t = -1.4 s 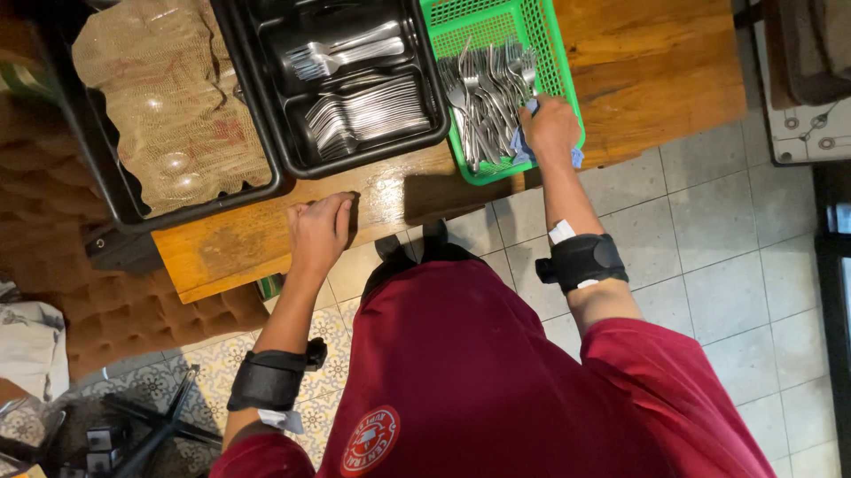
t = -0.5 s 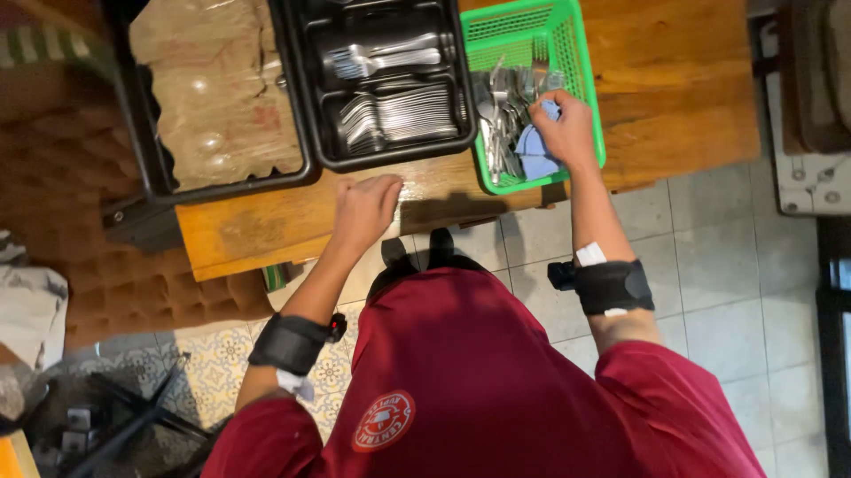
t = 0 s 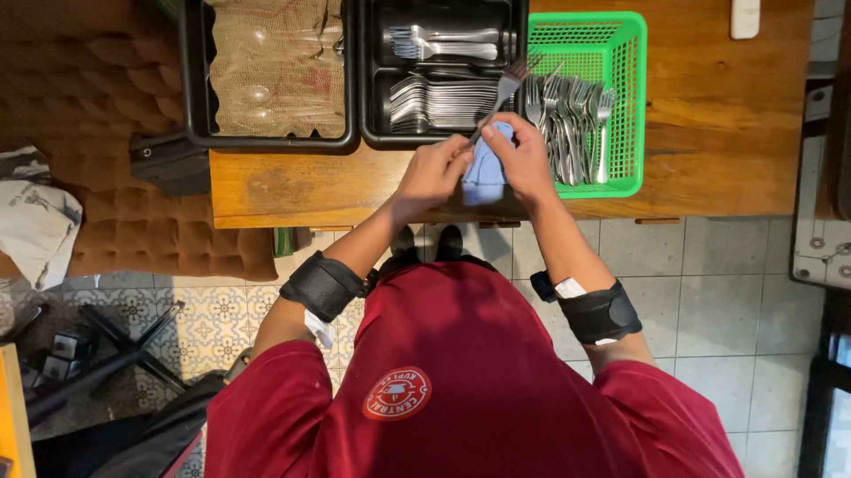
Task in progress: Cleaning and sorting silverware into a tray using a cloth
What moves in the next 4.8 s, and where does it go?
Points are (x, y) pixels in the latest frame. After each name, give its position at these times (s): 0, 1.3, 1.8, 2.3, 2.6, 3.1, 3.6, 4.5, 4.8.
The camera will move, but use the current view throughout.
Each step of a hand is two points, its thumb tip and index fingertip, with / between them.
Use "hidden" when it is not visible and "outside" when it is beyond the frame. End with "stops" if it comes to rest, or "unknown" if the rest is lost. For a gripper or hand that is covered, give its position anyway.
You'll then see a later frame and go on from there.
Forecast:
blue cloth: (484, 170) (483, 140) (510, 132) (507, 134) (516, 131) (495, 124) (462, 135) (471, 203) (497, 188)
metal fork: (492, 112) (495, 156) (501, 151) (495, 146) (502, 149) (493, 139) (484, 125) (466, 178) (464, 152)
left hand: (469, 155)/(466, 151) (469, 176)/(474, 179) (461, 180)/(459, 188) (464, 172)/(466, 178) (469, 174)/(469, 183) (464, 170)/(472, 184) (460, 172)/(463, 175) (431, 147)/(426, 142) (417, 125)/(415, 126)
right hand: (489, 130)/(487, 128) (516, 123)/(496, 132) (545, 115)/(521, 121) (539, 112)/(521, 116) (558, 111)/(529, 133) (527, 110)/(509, 111) (488, 123)/(468, 132) (467, 188)/(474, 185) (496, 169)/(504, 168)

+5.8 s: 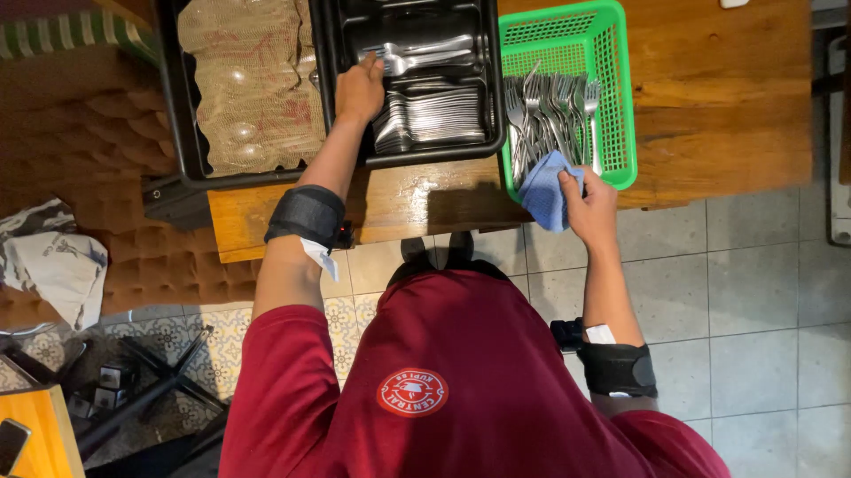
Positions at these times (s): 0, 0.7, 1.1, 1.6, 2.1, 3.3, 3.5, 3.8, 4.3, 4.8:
blue cloth: (547, 190) (573, 173) (575, 157) (545, 140) (489, 175) (474, 161) (483, 168) (467, 166) (470, 157) (480, 160)
metal fork: hidden hidden hidden (542, 130) (498, 117) (445, 126) (453, 135) (474, 149) (465, 149) (481, 166)
left hand: (379, 60)/(373, 52) (399, 137)/(399, 125) (399, 165)/(399, 153) (407, 177)/(408, 166) (461, 187)/(463, 176) (411, 174)/(423, 185) (420, 178)/(430, 189) (442, 190)/(445, 195) (434, 190)/(440, 201) (449, 197)/(448, 207)
right hand: (562, 175)/(567, 177) (596, 155)/(600, 157) (597, 141)/(600, 138) (541, 144)/(549, 141) (489, 148)/(488, 149) (540, 137)/(471, 127) (557, 142)/(475, 127) (500, 148)/(463, 131) (485, 170)/(482, 123) (501, 132)/(487, 130)

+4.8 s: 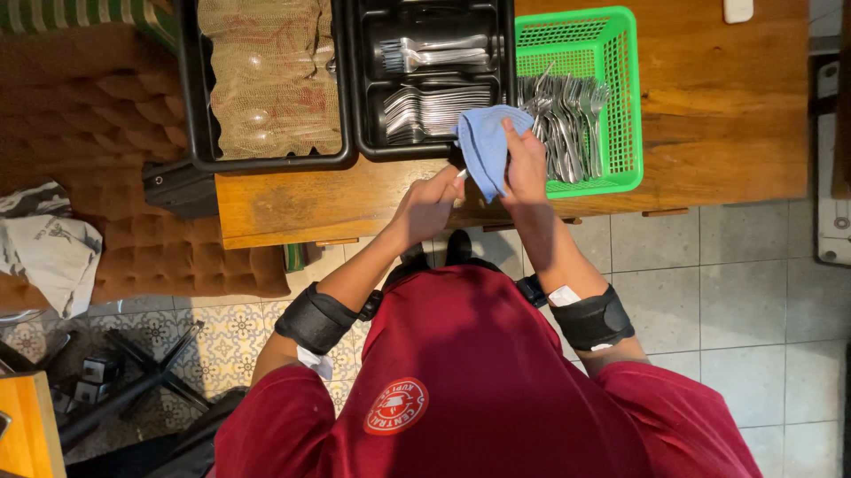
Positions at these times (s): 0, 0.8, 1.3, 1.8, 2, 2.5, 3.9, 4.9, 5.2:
blue cloth: (487, 147) (464, 151) (459, 201) (493, 200) (513, 197) (528, 206) (569, 155) (460, 185) (500, 149)
metal fork: (489, 151) (472, 150) (459, 172) (444, 154) (426, 93) (433, 58) hidden hidden hidden
metal fork: hidden hidden hidden hidden hidden hidden hidden (462, 139) (427, 128)
left hand: (458, 179)/(456, 190) (446, 182)/(454, 178) (428, 175)/(421, 165) (405, 134)/(405, 130) (370, 85)/(379, 85) (379, 68)/(384, 62) (378, 177)/(380, 175) (455, 141)/(465, 137) (427, 124)/(435, 127)
right hand: (509, 120)/(495, 119) (485, 132)/(474, 131) (462, 182)/(456, 189) (486, 182)/(487, 184) (515, 178)/(514, 183) (536, 187)/(528, 187) (579, 146)/(587, 142) (468, 181)/(464, 167) (530, 142)/(505, 128)

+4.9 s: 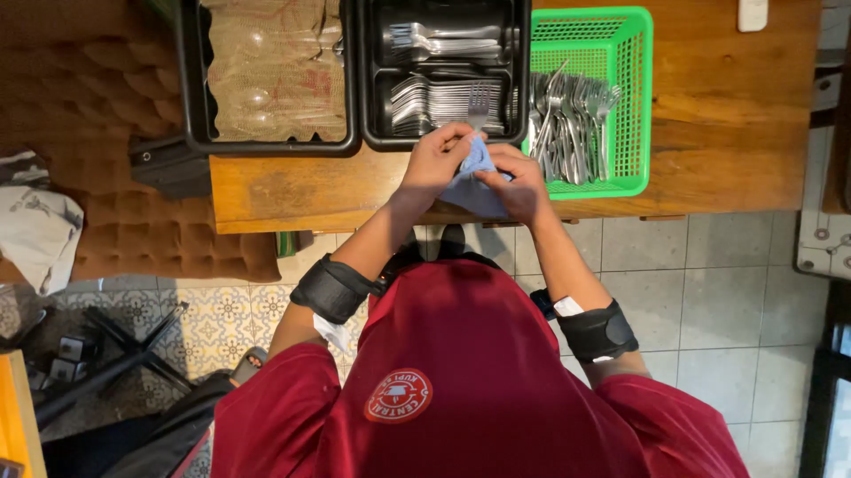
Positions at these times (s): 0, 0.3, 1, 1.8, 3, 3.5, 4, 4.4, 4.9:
blue cloth: (471, 182) (514, 148) (489, 165) (516, 147) (461, 179) (492, 197) (577, 170) (573, 188) (586, 178)
metal fork: (476, 135) (442, 122) (474, 149) (498, 160) (473, 140) (475, 156) (453, 72) (446, 49) (449, 43)
left hand: (470, 137)/(479, 133) (442, 117)/(449, 121) (471, 157)/(468, 161) (462, 181)/(458, 194) (433, 184)/(439, 178) (437, 124)/(433, 122) (394, 68)/(396, 70) (389, 51)/(390, 51) (398, 59)/(393, 41)
right hand: (479, 178)/(476, 164) (547, 143)/(520, 126) (499, 150)/(485, 128) (544, 119)/(529, 121) (469, 155)/(465, 158) (490, 178)/(483, 173) (588, 146)/(591, 144) (586, 166)/(590, 161) (607, 160)/(604, 157)

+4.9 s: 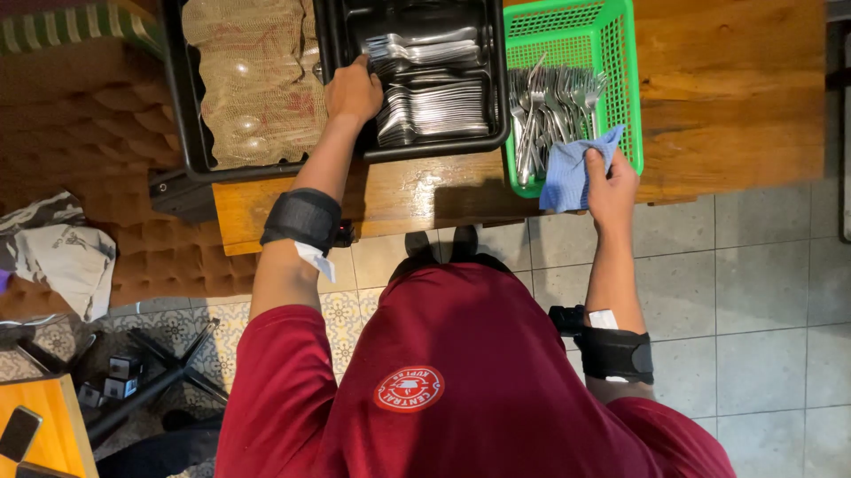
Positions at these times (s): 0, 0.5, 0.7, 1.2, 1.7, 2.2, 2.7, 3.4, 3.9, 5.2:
blue cloth: (572, 173) (574, 168) (542, 167) (537, 133) (511, 165) (469, 171) (456, 170) (465, 105) (456, 108) (505, 70)
metal fork: hidden hidden hidden hidden (523, 105) (479, 113) (432, 96) (445, 125) (460, 132) (467, 130)
left hand: (371, 75)/(365, 57) (366, 127)/(369, 120) (352, 153)/(355, 147) (331, 175)/(334, 170) (397, 159)/(401, 150) (450, 171)/(436, 168) (415, 163)/(414, 153) (408, 176)/(408, 176) (415, 179)/(412, 186) (424, 172)/(423, 174)
right hand: (591, 152)/(589, 148) (592, 143)/(596, 143) (546, 140)/(555, 140) (532, 127)/(549, 123) (504, 144)/(502, 138) (457, 150)/(459, 141) (462, 148)/(468, 144) (544, 96)/(472, 73) (480, 101)/(473, 94) (533, 65)/(523, 54)

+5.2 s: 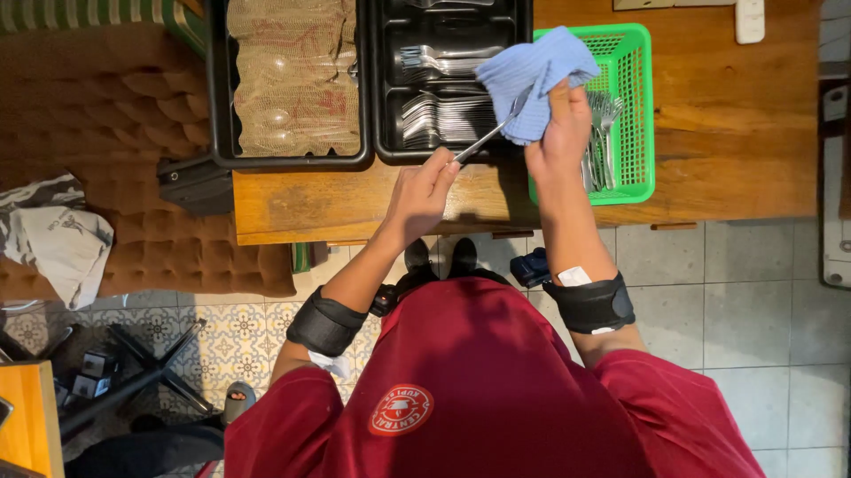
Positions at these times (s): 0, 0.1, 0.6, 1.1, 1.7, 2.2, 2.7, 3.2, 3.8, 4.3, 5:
blue cloth: (535, 80) (562, 75) (507, 104) (463, 123) (462, 194) (493, 170) (554, 170) (554, 176) (590, 181) (577, 156) (581, 173)
metal fork: (496, 130) (499, 128) (500, 125) (484, 108) (454, 169) (463, 151) (436, 70) (449, 61) hidden hidden hidden
left hand: (454, 164)/(451, 168) (450, 166)/(445, 172) (457, 167)/(455, 170) (458, 158)/(456, 162) (423, 144)/(411, 119) (404, 126)/(406, 128) (379, 84)/(380, 83) (401, 74)/(395, 70) (402, 83)/(387, 79) (403, 158)/(396, 142) (416, 167)/(414, 162)
right hand: (561, 77)/(552, 67) (593, 74)/(583, 54) (530, 103)/(518, 89) (481, 120)/(468, 113) (466, 186)/(457, 184) (497, 169)/(499, 165) (566, 164)/(560, 154) (566, 173)/(561, 163) (601, 171)/(606, 169) (576, 161)/(592, 159) (575, 159)/(574, 163)

